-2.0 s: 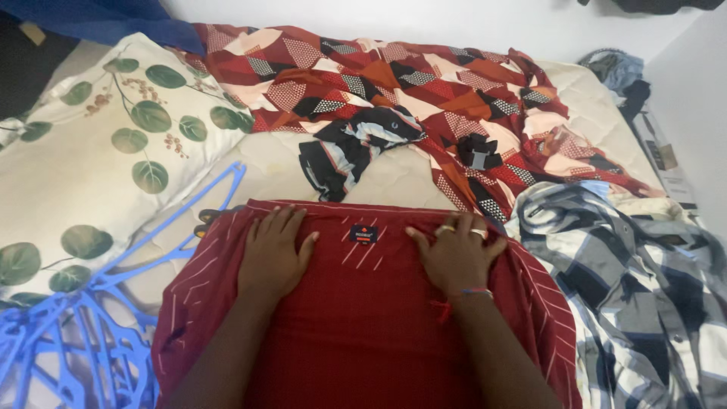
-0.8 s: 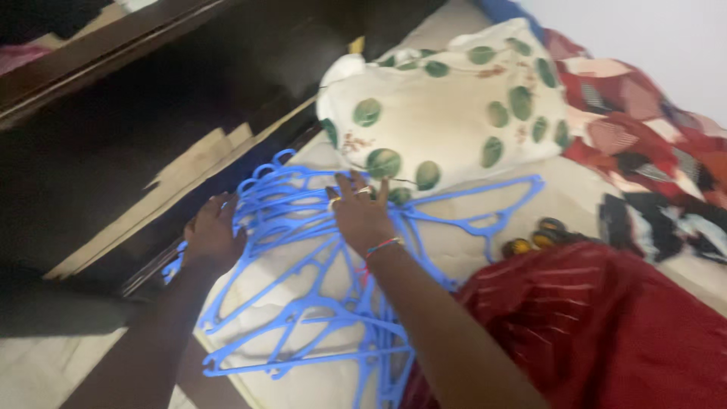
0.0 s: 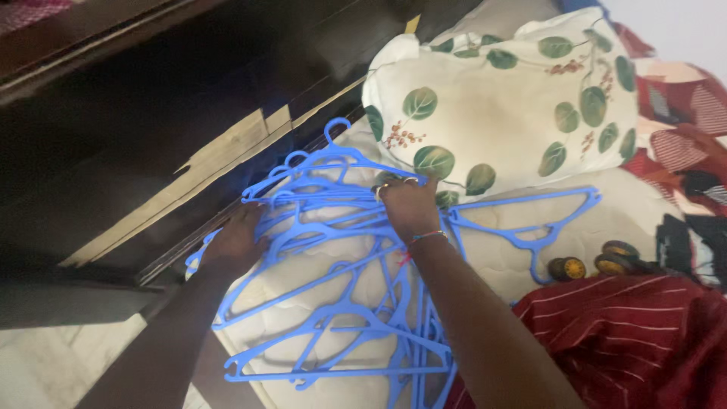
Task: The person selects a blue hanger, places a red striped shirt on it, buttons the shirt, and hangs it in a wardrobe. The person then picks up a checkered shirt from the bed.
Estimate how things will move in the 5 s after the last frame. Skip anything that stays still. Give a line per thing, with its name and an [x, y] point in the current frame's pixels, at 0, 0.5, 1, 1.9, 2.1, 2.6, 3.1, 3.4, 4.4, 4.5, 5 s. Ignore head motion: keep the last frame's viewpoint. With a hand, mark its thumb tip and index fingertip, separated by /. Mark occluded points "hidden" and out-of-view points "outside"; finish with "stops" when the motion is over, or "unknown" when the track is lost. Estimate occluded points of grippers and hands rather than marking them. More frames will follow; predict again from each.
red striped shirt: [625, 358] [625, 358] [625, 358] [625, 358] [625, 358] [625, 358] [625, 358] [625, 358] [625, 358] [625, 358] outside
blue plastic hanger: [333, 174] [414, 174] [496, 213] [485, 236] [470, 232] [449, 203] [561, 210] outside outside outside outside
left hand: [268, 241]/[266, 207] [336, 213]/[355, 187] [407, 205]/[414, 187] [369, 237]/[340, 201] [370, 250]/[343, 208] [365, 248]/[353, 216] [494, 218]/[535, 171] [661, 233]/[672, 221] outside outside outside
right hand: [390, 198]/[379, 195] [458, 200]/[444, 191] [571, 250]/[546, 231] [562, 257]/[538, 242] [541, 256]/[520, 240] [519, 241]/[507, 230] [628, 243]/[609, 225] outside outside outside outside

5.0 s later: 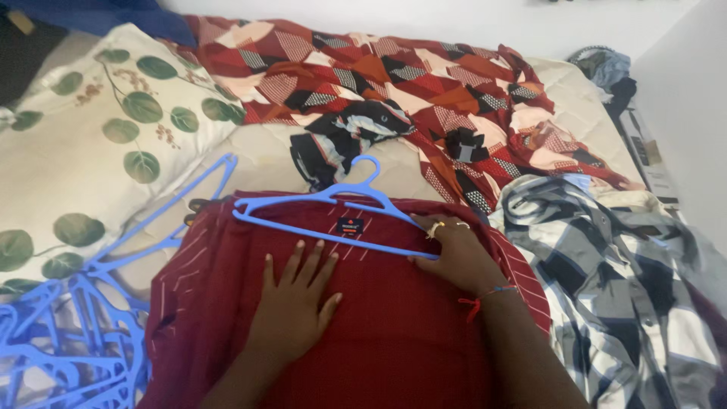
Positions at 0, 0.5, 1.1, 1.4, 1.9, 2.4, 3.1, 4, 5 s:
red striped shirt: [358, 312] [347, 322] [350, 319] [350, 319] [350, 319] [349, 332] [340, 337] [341, 331] [348, 311]
blue plastic hanger: [344, 218] [360, 244] [355, 227] [358, 226] [361, 225] [363, 229] [362, 225] [354, 228] [351, 217]
left hand: [339, 298]/[334, 254] [338, 346]/[329, 295] [289, 279]/[287, 241] [225, 234]/[205, 225] [208, 222]/[207, 196] [220, 258]/[213, 253] [226, 221]/[218, 206] [319, 272]/[315, 247] [406, 261]/[406, 248]
right hand: [415, 262]/[416, 218] [442, 283]/[433, 237] [433, 257]/[444, 213] [383, 262]/[373, 242] [317, 270]/[296, 253] [322, 266]/[308, 253] [322, 263]/[305, 253] [431, 248]/[465, 238] [406, 267]/[401, 230]

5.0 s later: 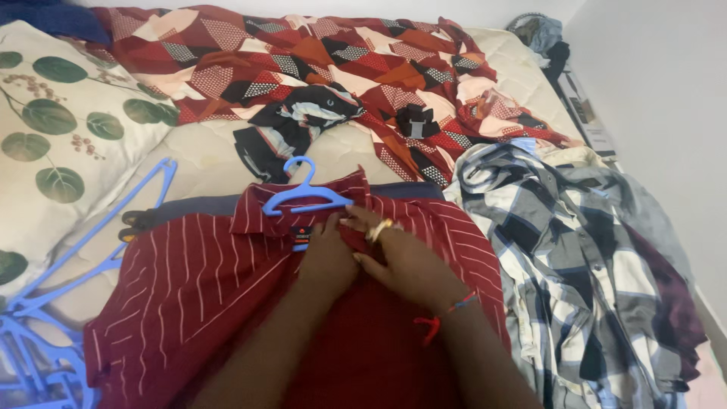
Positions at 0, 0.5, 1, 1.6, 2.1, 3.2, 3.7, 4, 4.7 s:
red striped shirt: [307, 312] [297, 325] [306, 339] [291, 343] [310, 345] [314, 348] [291, 347] [287, 338] [303, 314]
left hand: [361, 250]/[360, 235] [260, 295]/[250, 283] [236, 393]/[202, 372] outside [341, 301]/[363, 280] [337, 286]/[356, 263] [302, 276]/[307, 254] [269, 256]/[238, 233] [301, 269]/[292, 251]
right hand: [357, 259]/[345, 222] [318, 271]/[318, 256] [271, 270]/[290, 270] [279, 271]/[274, 259] [365, 326]/[367, 305] outside outside [288, 251]/[318, 237] [313, 255]/[326, 248]

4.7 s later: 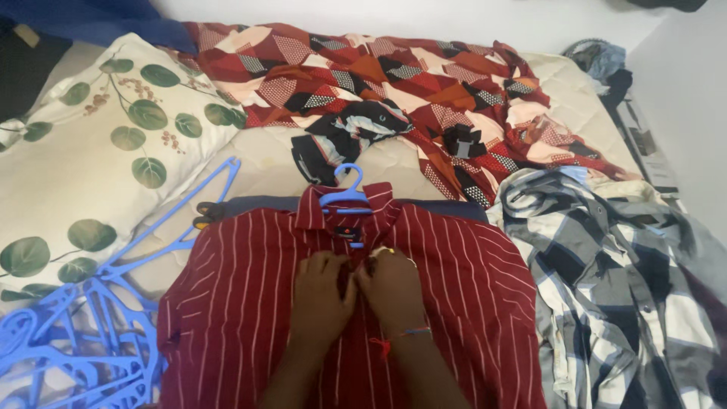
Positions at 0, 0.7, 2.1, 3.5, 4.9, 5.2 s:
red striped shirt: [346, 318] [355, 331] [345, 352] [345, 345] [340, 359] [337, 361]
left hand: [350, 276]/[344, 259] [345, 273]/[340, 261] [341, 266]/[342, 257] [340, 263]/[343, 255] [339, 330]/[337, 319] [333, 328]/[331, 316]
right hand: [360, 266]/[372, 261] [360, 250]/[369, 249] [357, 268]/[363, 260] [357, 270]/[353, 262] [347, 275]/[349, 264] [350, 325]/[374, 302]

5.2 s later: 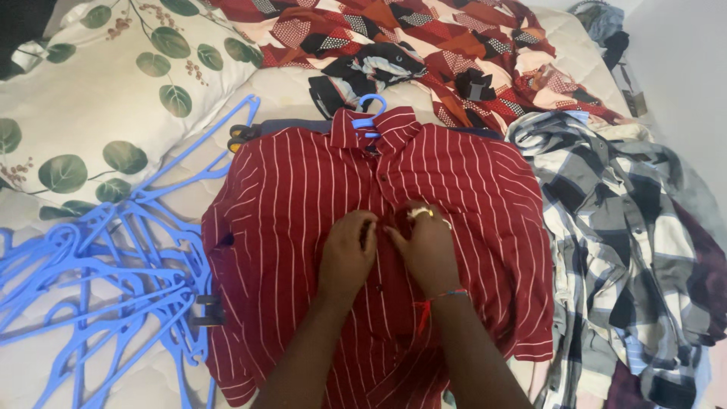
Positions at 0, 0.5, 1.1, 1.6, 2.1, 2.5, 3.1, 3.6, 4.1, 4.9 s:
left hand: [374, 227]/[372, 217] [383, 236]/[380, 224] [383, 232]/[379, 218] [384, 232]/[379, 226] [379, 231]/[374, 229] [382, 242]/[379, 225] [379, 240]/[378, 229] [382, 233]/[381, 210] [371, 220]/[369, 183] [386, 224]/[383, 220]
right hand: [388, 227]/[408, 208] [397, 231]/[407, 221] [403, 242]/[407, 230] [427, 228]/[425, 222] [416, 243]/[418, 230] [401, 226]/[416, 226] [393, 235]/[398, 231] [410, 227]/[414, 219] [397, 236]/[405, 221] [396, 221]/[406, 222]

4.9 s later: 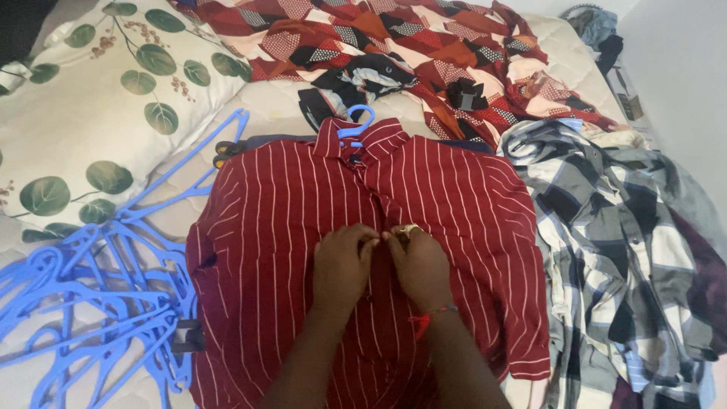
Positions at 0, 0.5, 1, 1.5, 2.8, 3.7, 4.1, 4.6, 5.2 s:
red striped shirt: [366, 273] [371, 274] [373, 268] [374, 268] [373, 267] [365, 267] [364, 264] [367, 242] [369, 257]
left hand: [376, 238]/[373, 235] [373, 235]/[372, 234] [374, 234]/[375, 230] [373, 234]/[376, 232] [381, 236]/[373, 234] [370, 244]/[365, 241] [353, 262]/[344, 230] [354, 196]/[346, 168] [360, 225]/[355, 213]
right hand: [387, 234]/[398, 235] [381, 232]/[388, 232] [389, 233]/[391, 229] [389, 231]/[386, 231] [384, 239]/[391, 227] [378, 248]/[377, 238] [411, 249]/[430, 211] [400, 185]/[425, 158] [377, 216]/[383, 207]

